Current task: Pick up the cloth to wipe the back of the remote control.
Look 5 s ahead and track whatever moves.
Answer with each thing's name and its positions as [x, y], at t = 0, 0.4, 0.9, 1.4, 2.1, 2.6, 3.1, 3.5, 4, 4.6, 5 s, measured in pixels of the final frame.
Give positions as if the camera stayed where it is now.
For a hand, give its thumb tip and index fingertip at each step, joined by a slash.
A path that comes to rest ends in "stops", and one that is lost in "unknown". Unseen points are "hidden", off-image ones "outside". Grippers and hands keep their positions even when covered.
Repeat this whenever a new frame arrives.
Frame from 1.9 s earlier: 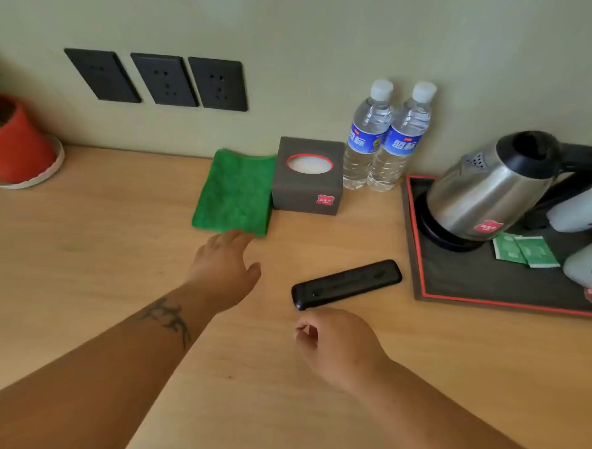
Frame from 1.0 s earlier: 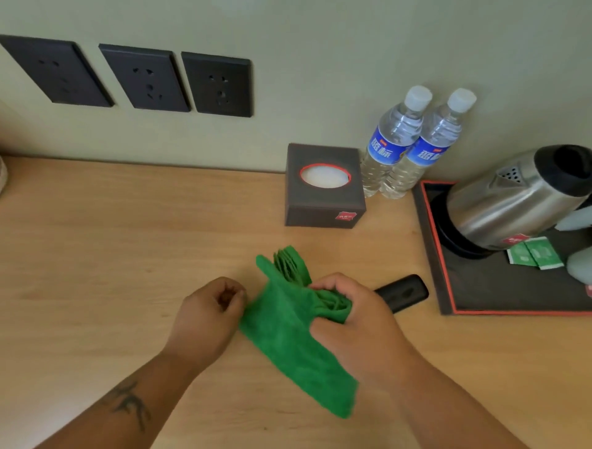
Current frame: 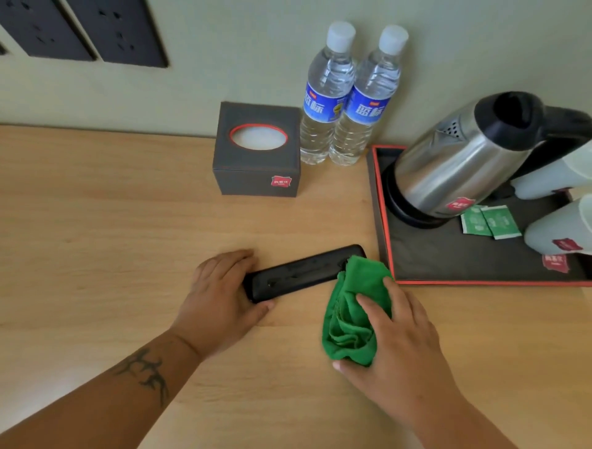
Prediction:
green cloth: [356, 310] [355, 279] [325, 281] [354, 263] [332, 243] [278, 282] [299, 302] [260, 311] [213, 327] [224, 327] [235, 293]
black remote control: [305, 273] [303, 273] [301, 275] [300, 273] [300, 274] [306, 271] [320, 267] [315, 269] [305, 275] [300, 275] [303, 252]
left hand: [272, 305]/[255, 266] [262, 305]/[251, 273] [262, 303]/[251, 272] [263, 302]/[252, 271] [263, 303]/[252, 272] [260, 308]/[252, 269] [342, 304]/[320, 237] [296, 303]/[284, 251] [236, 306]/[233, 277] [239, 311]/[241, 276] [226, 267]/[215, 236]
right hand: [332, 366]/[356, 299] [343, 300]/[356, 256] [310, 281]/[316, 246] [338, 258]/[337, 231] [332, 264]/[327, 233] [272, 318]/[260, 279] [343, 285]/[328, 270] [332, 276]/[323, 250] [305, 287]/[303, 244] [306, 288]/[297, 253] [303, 265]/[296, 255]

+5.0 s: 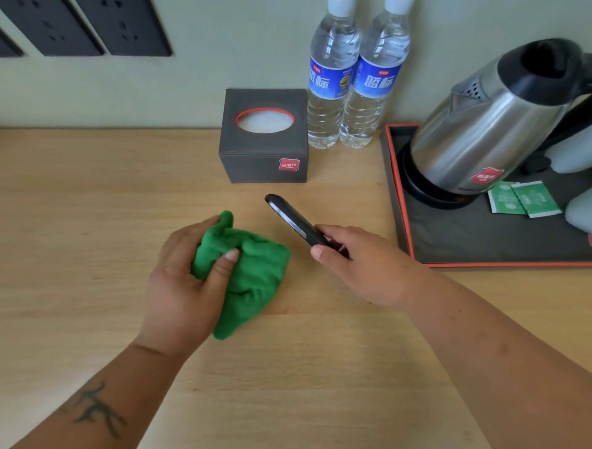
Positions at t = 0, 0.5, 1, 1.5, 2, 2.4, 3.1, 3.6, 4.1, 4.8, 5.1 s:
green cloth: [240, 272] [272, 263] [252, 265] [267, 303] [226, 243] [208, 269] [196, 241] [302, 218] [271, 237] [274, 252] [330, 259]
black remote control: [313, 233] [296, 255] [297, 264] [334, 229] [337, 261] [306, 263] [278, 279] [279, 281] [273, 280] [271, 283] [276, 281]
left hand: [233, 249]/[221, 218] [277, 229]/[264, 207] [261, 239]/[245, 216] [307, 315]/[285, 287] [224, 224]/[209, 193] [214, 237]/[194, 224] [184, 215]/[198, 211] [240, 299]/[227, 240] [232, 290]/[232, 248] stops
right hand: [314, 247]/[307, 239] [296, 270]/[292, 272] [300, 279]/[297, 261] [338, 237]/[334, 224] [346, 241]/[326, 255] [308, 249]/[298, 244] [269, 273]/[292, 206] [314, 206]/[314, 187] [258, 273]/[242, 246] [229, 258]/[230, 247] [285, 245]/[291, 240]

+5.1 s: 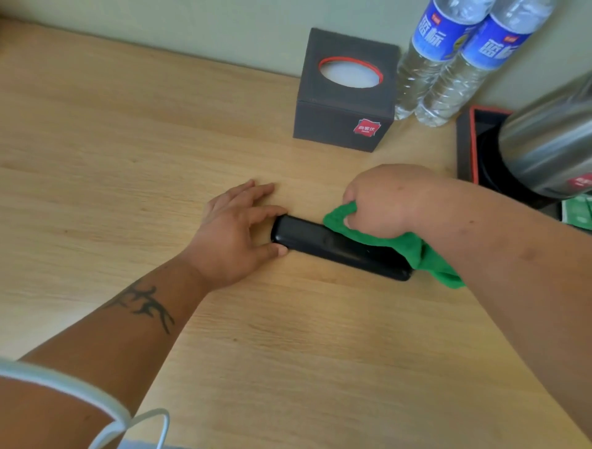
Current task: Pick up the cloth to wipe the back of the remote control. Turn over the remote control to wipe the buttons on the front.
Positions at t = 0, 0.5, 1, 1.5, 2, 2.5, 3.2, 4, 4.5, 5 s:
green cloth: [393, 236] [329, 203] [380, 225] [432, 249] [413, 240] [449, 322] [439, 331] [435, 318] [401, 284] [356, 257]
black remote control: [340, 247] [320, 247] [340, 246] [361, 253] [363, 253] [358, 252] [356, 227] [349, 222] stops
left hand: [285, 248]/[288, 205] [281, 252]/[288, 215] [288, 254]/[287, 206] [299, 249]/[310, 225] [295, 251]/[307, 226] [293, 253]/[308, 226] [304, 205]/[320, 196] [302, 244]/[297, 191] [298, 242]/[286, 209] [292, 241]/[285, 209]
right hand: [348, 213]/[350, 210] [273, 240]/[260, 235] [316, 275]/[312, 251] [372, 289]/[369, 274] [348, 223]/[341, 213] [417, 270]/[428, 247] [408, 290]/[408, 276] [361, 294]/[372, 279] [341, 242]/[346, 227] [281, 230]/[284, 218]

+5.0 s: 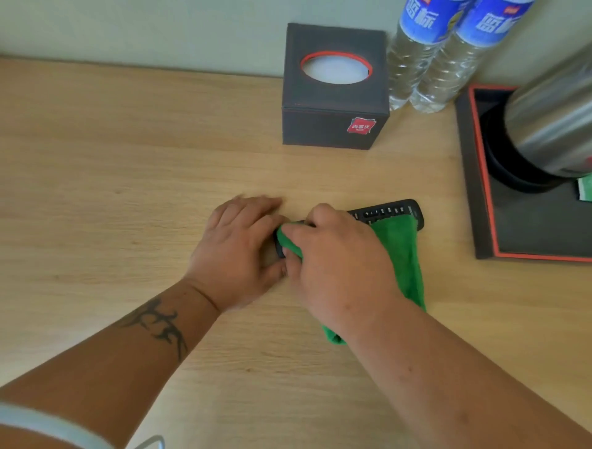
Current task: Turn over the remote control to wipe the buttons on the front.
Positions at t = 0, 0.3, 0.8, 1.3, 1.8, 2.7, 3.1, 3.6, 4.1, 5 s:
green cloth: [365, 270] [361, 267] [362, 276] [411, 272] [415, 266] [418, 279] [445, 297] [453, 267] [425, 236] [453, 261]
left hand: [295, 258]/[283, 223] [293, 257]/[282, 222] [291, 260]/[283, 224] [302, 260]/[285, 219] [302, 259]/[288, 217] [302, 259]/[288, 218] [299, 258]/[283, 217] [337, 257]/[310, 195] [332, 242]/[312, 209] [330, 240]/[311, 208]
right hand: [282, 251]/[284, 236] [282, 236]/[278, 227] [278, 258]/[274, 246] [340, 231]/[333, 218] [339, 232]/[327, 219] [341, 249]/[330, 238] [377, 239]/[370, 231] [381, 211]/[372, 203] [360, 209]/[348, 205] [379, 237]/[361, 223]

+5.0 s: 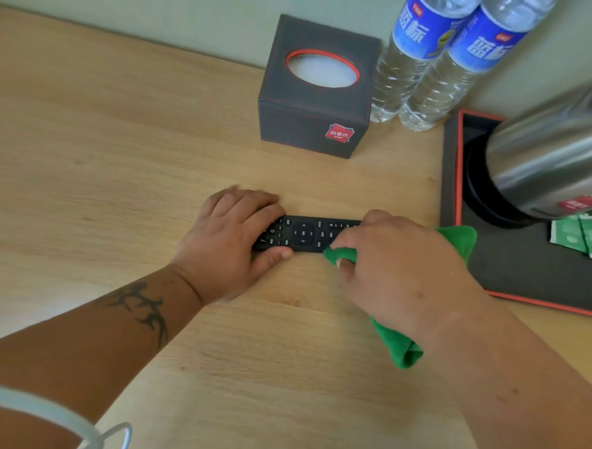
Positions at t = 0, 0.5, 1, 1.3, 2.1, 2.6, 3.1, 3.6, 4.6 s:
green cloth: [405, 287] [400, 310] [434, 302] [434, 317] [427, 333] [427, 335] [412, 361] [381, 353] [366, 322]
black remote control: [309, 234] [308, 235] [310, 238] [304, 239] [294, 239] [294, 237] [294, 237] [293, 236] [299, 216]
left hand: [290, 246]/[278, 210] [290, 248]/[278, 211] [289, 251]/[279, 214] [286, 256]/[274, 219] [288, 255]/[277, 213] [288, 255]/[277, 211] [289, 254]/[278, 211] [285, 254]/[276, 201] [227, 226]/[246, 197]
right hand: [336, 251]/[323, 234] [333, 253]/[330, 241] [371, 240]/[360, 229] [382, 247]/[371, 238] [360, 269]/[356, 257] [367, 269]/[361, 260] [359, 283]/[355, 274] [330, 289]/[338, 274] [365, 245]/[375, 218]

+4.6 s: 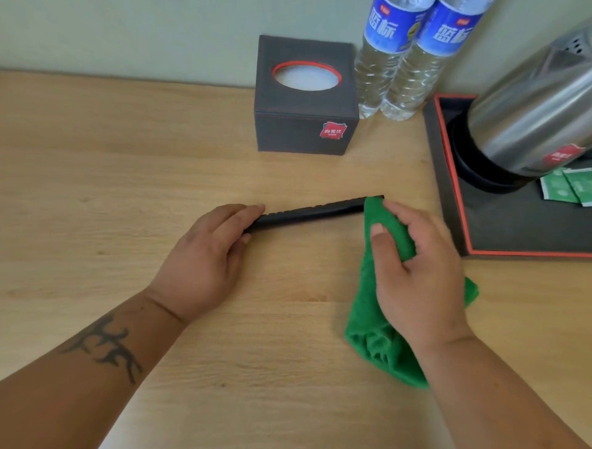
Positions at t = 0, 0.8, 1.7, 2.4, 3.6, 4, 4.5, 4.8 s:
green cloth: [398, 298] [366, 307] [395, 302] [366, 294] [408, 307] [406, 305] [402, 294] [389, 263]
black remote control: [310, 214] [314, 218] [306, 222] [301, 233] [311, 229] [305, 222] [301, 214] [289, 204]
left hand: [243, 235]/[256, 204] [254, 237]/[260, 215] [266, 246]/[243, 215] [270, 249]/[252, 235] [267, 246]/[248, 239] [257, 240]/[252, 212] [266, 250]/[250, 203] [256, 234]/[238, 198]
right hand: [381, 225]/[385, 199] [353, 230]/[356, 199] [387, 215]/[383, 197] [320, 226]/[324, 197] [362, 232]/[358, 204] [396, 222]/[400, 205] [354, 276]/[401, 225] [345, 234]/[381, 196]

